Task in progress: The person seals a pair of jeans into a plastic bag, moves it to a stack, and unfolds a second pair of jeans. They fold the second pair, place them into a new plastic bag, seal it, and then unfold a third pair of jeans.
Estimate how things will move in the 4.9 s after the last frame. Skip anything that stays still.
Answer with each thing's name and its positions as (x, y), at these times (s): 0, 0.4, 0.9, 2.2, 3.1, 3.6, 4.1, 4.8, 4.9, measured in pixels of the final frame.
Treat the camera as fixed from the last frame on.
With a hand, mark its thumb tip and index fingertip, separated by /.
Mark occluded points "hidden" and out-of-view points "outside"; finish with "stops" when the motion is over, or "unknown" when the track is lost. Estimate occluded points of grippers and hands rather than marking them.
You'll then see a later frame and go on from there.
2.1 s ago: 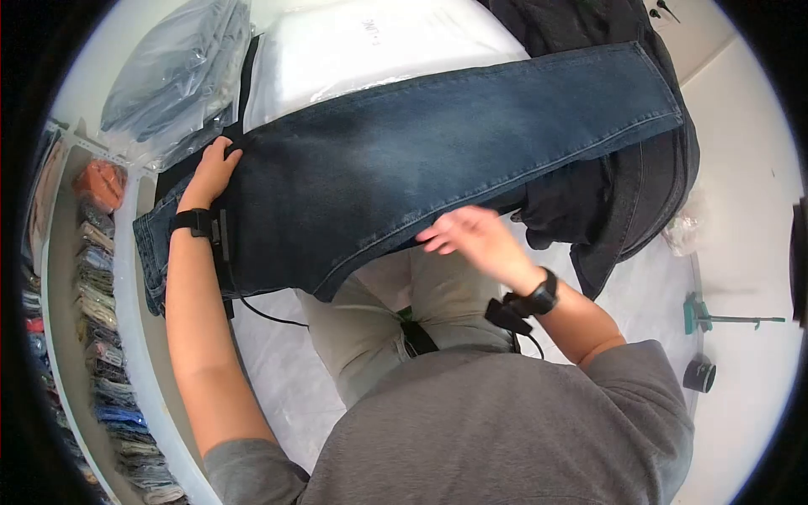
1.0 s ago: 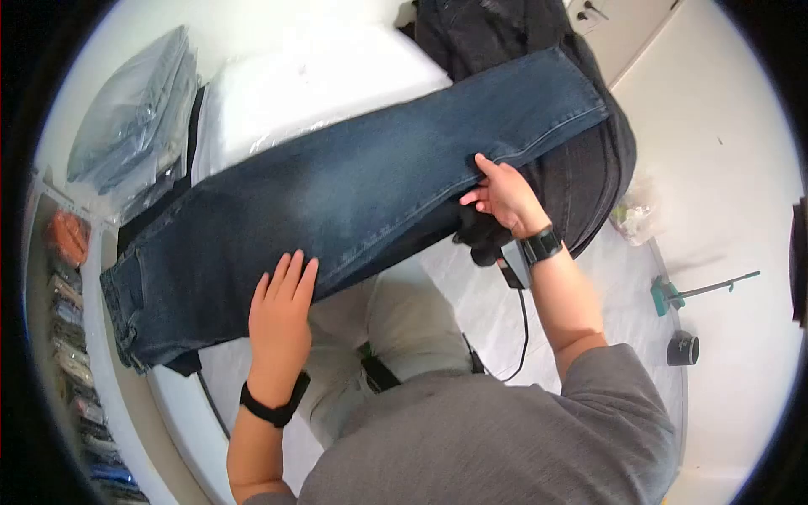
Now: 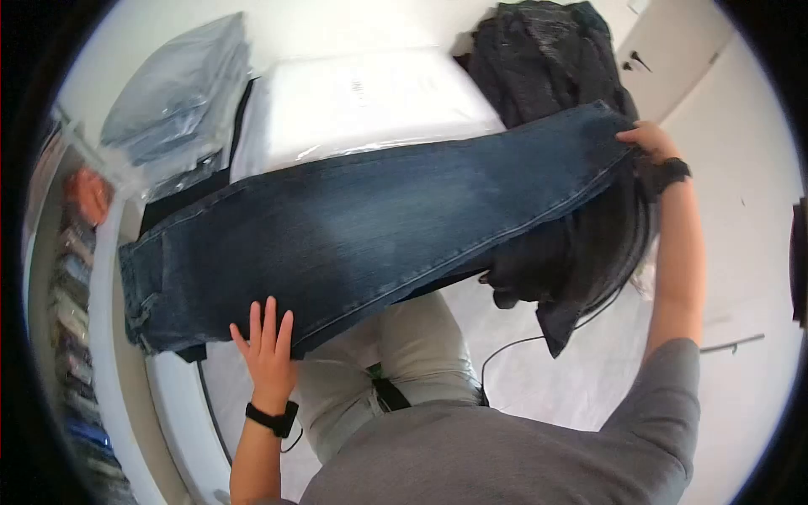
blue jeans: (372, 225) (345, 198) (302, 240) (321, 226) (314, 247) (329, 243) (330, 224) (281, 226) (279, 230)
left hand: (279, 341)/(287, 312) (268, 322)/(284, 290) (145, 294)/(111, 285) (135, 230)/(126, 208) (162, 345)/(161, 295) (289, 325)/(300, 314) (273, 296)/(266, 285) (218, 334)/(198, 299) (184, 339)/(176, 310)
right hand: (617, 131)/(622, 128) (647, 81)/(641, 79) (584, 114)/(583, 86) (398, 300)/(359, 257) (400, 298)/(358, 260) (401, 300)/(359, 261) (405, 253)/(403, 238) (290, 253)/(310, 243) (285, 253)/(309, 246)

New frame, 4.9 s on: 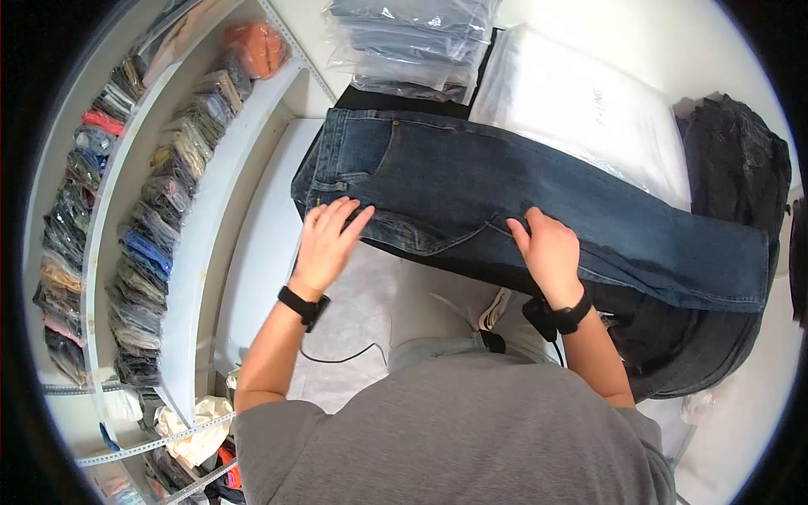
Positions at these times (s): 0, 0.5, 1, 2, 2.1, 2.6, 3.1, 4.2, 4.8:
blue jeans: (518, 202) (512, 193) (518, 195) (505, 185) (502, 185) (530, 195) (570, 207) (576, 214) (612, 231)
left hand: (357, 237)/(369, 209) (339, 185)/(350, 173) (351, 177)/(360, 174) (333, 176)/(328, 163) (334, 160)/(328, 154) (413, 190)/(414, 158) (411, 189)/(422, 155) (500, 205)/(492, 197) (494, 208)/(514, 198)
right hand: (510, 223)/(533, 229) (518, 218)/(537, 228) (512, 205)/(523, 208) (425, 197)/(443, 206) (426, 190)/(446, 204) (439, 201)/(451, 193) (512, 189)/(520, 193) (617, 242)/(620, 262) (680, 292)/(680, 295)

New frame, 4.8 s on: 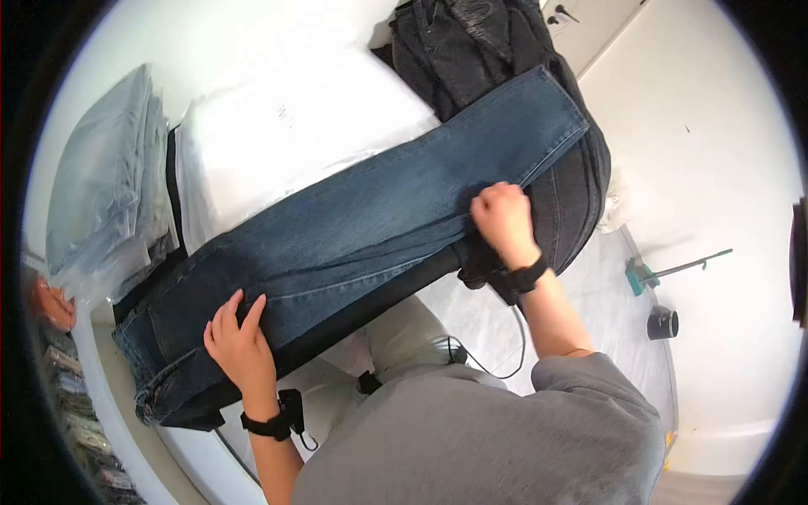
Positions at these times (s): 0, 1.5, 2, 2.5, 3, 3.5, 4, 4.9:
blue jeans: (360, 234) (282, 274) (278, 283) (285, 276) (278, 276) (246, 306) (258, 293) (327, 243)
left hand: (252, 324)/(257, 301) (252, 323)/(258, 301) (251, 323)/(259, 299) (252, 323)/(260, 298) (247, 323)/(254, 299) (189, 384)/(172, 376) (149, 378)/(158, 374) (382, 268)/(377, 233)
right hand: (483, 201)/(486, 202) (350, 295)/(321, 254) (331, 297)/(301, 256) (327, 314)/(309, 260) (415, 210)/(398, 176) (292, 340)/(265, 320) (285, 340)/(267, 317) (436, 186)/(411, 197)

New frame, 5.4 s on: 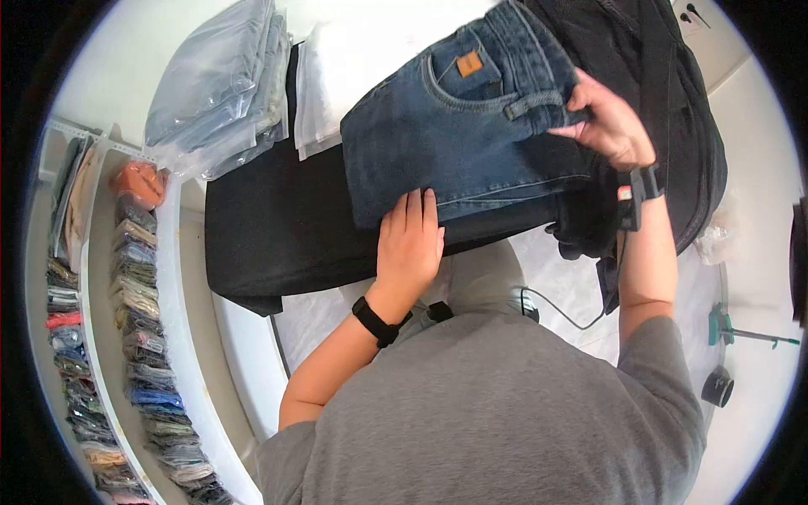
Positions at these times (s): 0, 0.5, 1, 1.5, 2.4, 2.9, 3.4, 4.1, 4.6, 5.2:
blue jeans: (454, 126) (480, 147) (471, 148) (461, 145) (408, 200) (410, 201) (440, 179) (470, 167) (481, 164) (477, 169)
left hand: (439, 232)/(429, 193) (437, 235)/(433, 203) (429, 246)/(431, 212) (435, 205)/(453, 170) (326, 224)/(309, 214) (326, 228)/(303, 220) (400, 280)/(380, 175) (480, 257)/(495, 171) (521, 248)/(528, 179) (499, 246)/(521, 186)
right hand: (570, 104)/(542, 65) (591, 148)/(571, 126) (580, 122)/(589, 115) (528, 145)/(520, 124) (496, 180)/(492, 184) (428, 243)/(407, 207) (439, 239)/(441, 224) (527, 187)/(538, 169) (541, 179)/(527, 185) (531, 195)/(512, 186)

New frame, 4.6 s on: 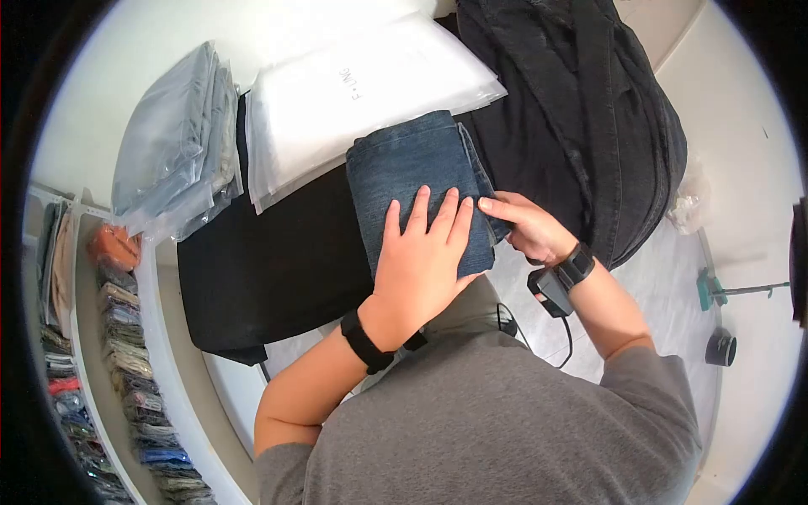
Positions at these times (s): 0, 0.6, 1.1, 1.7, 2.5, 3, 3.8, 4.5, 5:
blue jeans: (420, 196) (417, 201) (419, 192) (559, 173) (615, 178) (631, 183) (558, 197) (441, 241) (387, 146)
clear plastic zip bag: hidden hidden hidden (352, 99) (357, 183) (377, 185) (367, 184) (370, 174) (377, 157)
left hand: (473, 271)/(467, 203) (452, 271)/(460, 211) (466, 298)/(457, 241) (274, 208)/(268, 206) (371, 231)/(350, 197) (324, 272)/(323, 256) (345, 255)/(363, 218) (341, 240)/(375, 180) (419, 243)/(483, 184)
right hand: (481, 199)/(473, 206) (472, 219)/(458, 209) (466, 209)/(455, 199) (607, 221)/(580, 203) (649, 230)/(631, 212) (658, 236)/(643, 216) (613, 246)/(605, 204) (485, 236)/(477, 212) (425, 147)/(433, 137)

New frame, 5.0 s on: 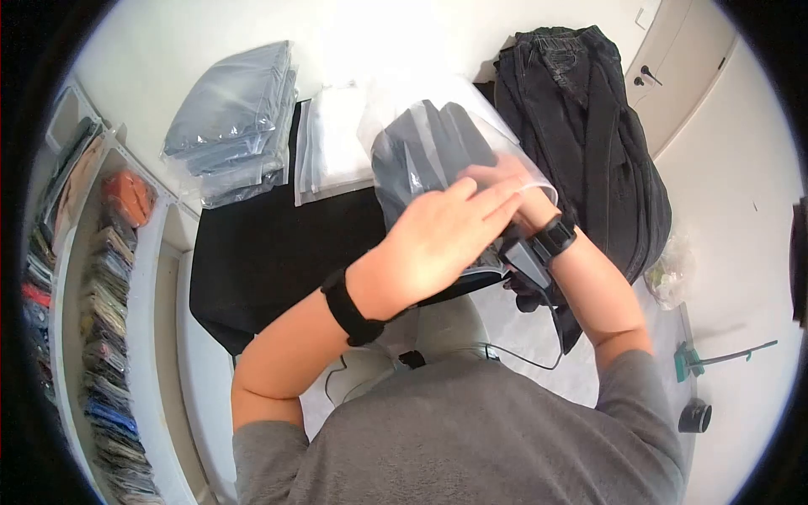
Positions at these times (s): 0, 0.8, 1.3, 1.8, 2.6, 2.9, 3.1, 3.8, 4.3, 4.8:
blue jeans: (436, 170) (434, 146) (414, 150) (400, 175) (397, 168) (380, 147) (380, 146) (396, 146) (388, 126) (398, 126)
clear plastic zip bag: (448, 164) (446, 160) (427, 161) (417, 185) (415, 192) (401, 178) (399, 176) (412, 183) (404, 174) (407, 175)
left hand: (461, 231)/(514, 195) (412, 242)/(439, 190) (408, 239)/(419, 201) (412, 271)/(434, 239) (391, 293)/(413, 268) (382, 294)/(405, 270) (378, 290)/(400, 267) (395, 284)/(393, 242) (369, 294)/(370, 265) (355, 301)/(356, 293)
right hand: (466, 176)/(470, 173) (445, 119)/(459, 112) (427, 111)/(447, 112) (472, 143)/(482, 139) (443, 160)/(429, 169) (427, 133)/(412, 140) (423, 133)/(413, 140) (431, 147)/(425, 161) (422, 130)/(415, 135) (428, 134)/(425, 137)

